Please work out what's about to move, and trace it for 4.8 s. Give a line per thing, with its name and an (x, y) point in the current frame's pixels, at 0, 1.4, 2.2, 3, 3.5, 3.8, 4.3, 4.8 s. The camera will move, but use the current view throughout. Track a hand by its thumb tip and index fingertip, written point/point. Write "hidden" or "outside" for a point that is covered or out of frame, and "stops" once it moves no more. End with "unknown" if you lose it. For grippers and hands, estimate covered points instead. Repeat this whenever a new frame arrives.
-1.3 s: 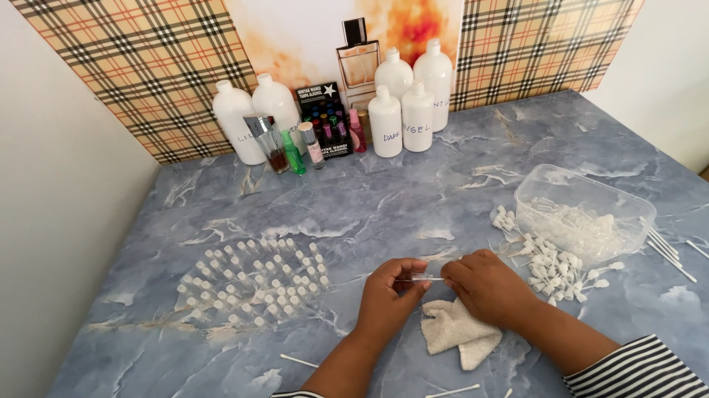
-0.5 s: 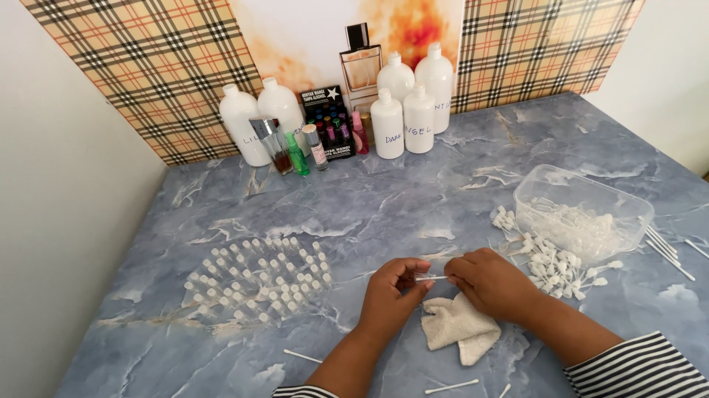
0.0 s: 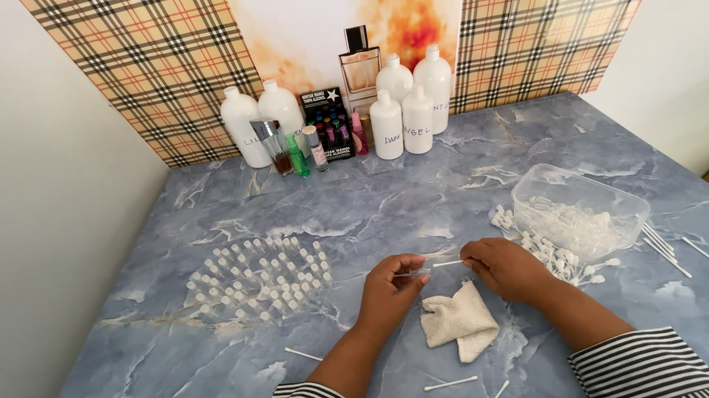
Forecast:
small clear vial: (412, 273) (437, 275) (438, 279) hidden hidden hidden hidden hidden
white cotton swab: (452, 263) (450, 305) stops
left hand: (425, 278)/(423, 262) (431, 279)/(436, 270) (434, 287)/(438, 266) (446, 273)/(448, 256) (516, 281)/(512, 253) (516, 272)/(507, 256) (518, 260)/(517, 255) (512, 232)/(514, 224)
right hand: (470, 261)/(467, 263) (440, 280)/(434, 269) (442, 285)/(434, 273) (482, 243)/(477, 234) (532, 258)/(534, 259) (527, 254)/(531, 253) (536, 251)/(537, 251) (526, 236)/(525, 234)

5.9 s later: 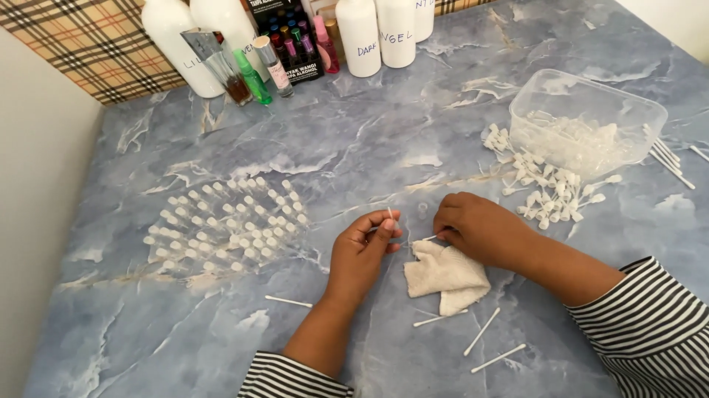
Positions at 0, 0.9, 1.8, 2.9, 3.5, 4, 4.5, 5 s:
white cotton swab: (427, 239) (422, 229) (418, 234) (421, 231) (437, 251) stops
white vial cap with applicator stick: (392, 222) (403, 228) (402, 229) (403, 231) (420, 223) (434, 189) (434, 205) hidden
left hand: (388, 220)/(395, 212) (404, 232)/(402, 222) (404, 233)/(403, 222) (406, 234)/(406, 223) (417, 227)/(413, 221) (437, 225)/(421, 195) (425, 222)/(425, 206) (429, 222)/(433, 208)
right hand: (441, 236)/(443, 232) (425, 230)/(426, 226) (421, 235)/(420, 231) (431, 234)/(433, 232) (428, 226)/(426, 215) (449, 193)/(448, 187) (443, 202)/(439, 203) (436, 213)/(432, 213)

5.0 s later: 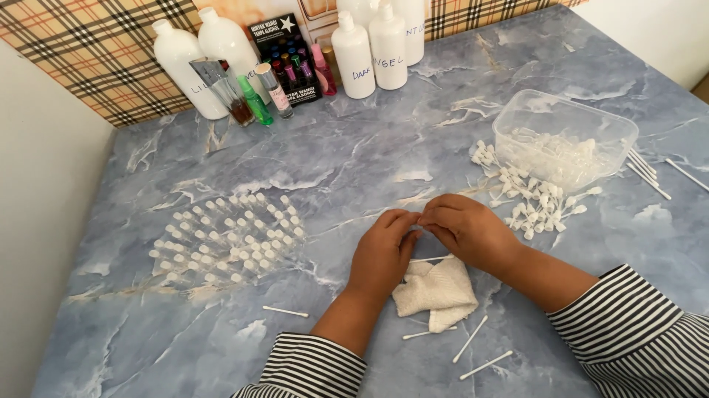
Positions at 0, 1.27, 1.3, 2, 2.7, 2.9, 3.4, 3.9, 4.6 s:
small clear vial: hidden (405, 219) (405, 219) (411, 214) (411, 223) (382, 226) (248, 225) (260, 208) (267, 216)
white vial cap with applicator stick: hidden (419, 219) (420, 219) (409, 204) (410, 215) (380, 217) (243, 218) hidden hidden
left hand: (418, 232)/(422, 218) (407, 222)/(402, 201) (408, 222)/(403, 202) (407, 221)/(402, 202) (410, 228)/(404, 209) (377, 234)/(369, 209) (252, 232)/(234, 200) (258, 220)/(252, 192) (263, 226)/(258, 203)
right hand: (425, 222)/(421, 222) (425, 225)/(420, 214) (424, 226)/(420, 215) (423, 228)/(417, 203) (416, 230)/(411, 210) (389, 234)/(387, 216) (252, 219)/(245, 213) (273, 208)/(270, 200) (278, 214)/(274, 211)

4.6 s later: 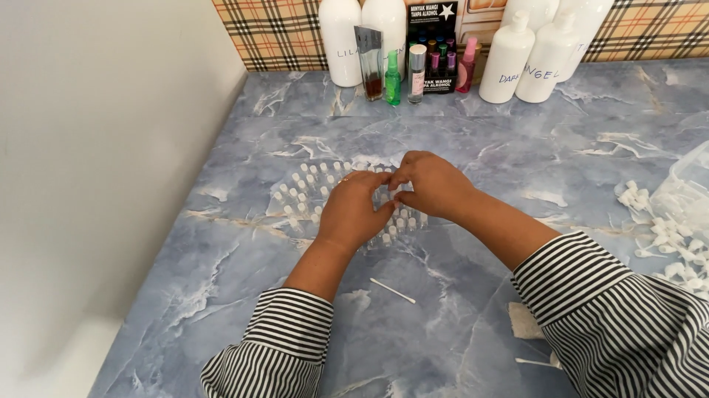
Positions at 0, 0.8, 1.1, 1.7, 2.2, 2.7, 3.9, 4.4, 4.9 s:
left hand: (392, 204)/(389, 179) (394, 206)/(388, 179) (395, 200)/(392, 173) (535, 262)/(542, 223) (544, 277)/(544, 232) stops
right hand: (400, 196)/(394, 191) (401, 199)/(394, 195) (401, 195)/(393, 190) (518, 244)/(512, 224) (526, 274)/(515, 257) stops

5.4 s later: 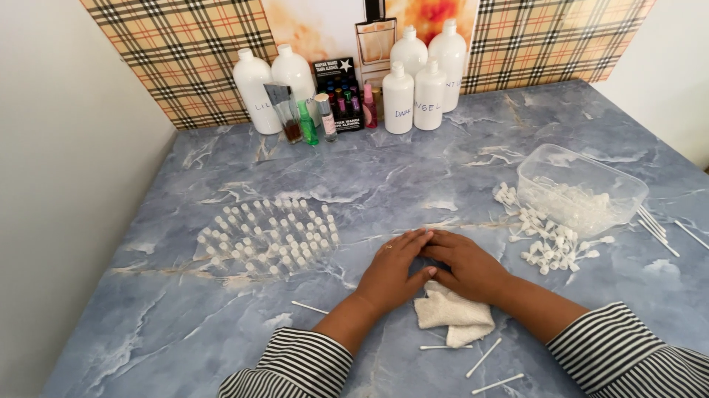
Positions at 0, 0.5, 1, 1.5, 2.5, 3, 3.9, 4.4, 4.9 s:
small clear vial: hidden hidden hidden hidden (571, 173) (497, 199) (458, 216) stops
left hand: (434, 271)/(432, 233) (495, 223)/(493, 190) (552, 185)/(559, 179) (560, 195)/(551, 203) (565, 176)/(571, 171) (492, 204)/(492, 194) (453, 222)/(454, 212) stops
right hand: (424, 270)/(414, 255) (490, 212)/(480, 199) (574, 177)/(569, 173) (577, 206)/(565, 199) (574, 183)/(568, 161) (506, 207)/(499, 192) (466, 228)/(462, 209) (466, 218)/(465, 199) (467, 215)/(468, 191)

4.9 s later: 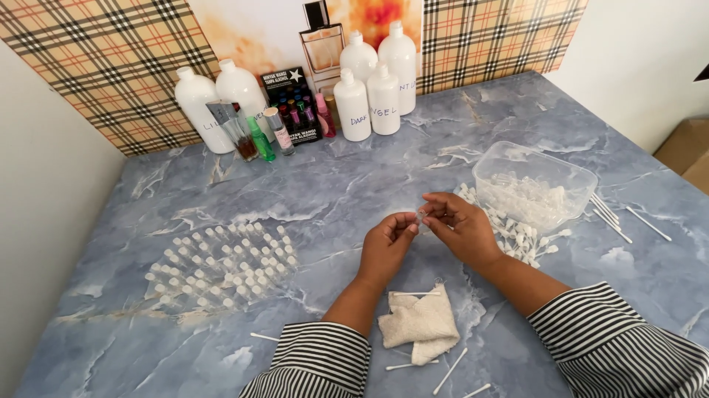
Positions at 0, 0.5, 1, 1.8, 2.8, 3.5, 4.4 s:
left hand: (414, 227)/(417, 218) (418, 229)/(423, 219) (411, 227)/(410, 212) (407, 226)/(400, 208) (420, 229)/(417, 216) stops
right hand: (426, 220)/(425, 195) (423, 219)/(423, 207) (422, 221)/(421, 209) (424, 228)/(422, 219) (429, 214)/(427, 204) (422, 223)/(421, 212) (420, 224)/(420, 214)

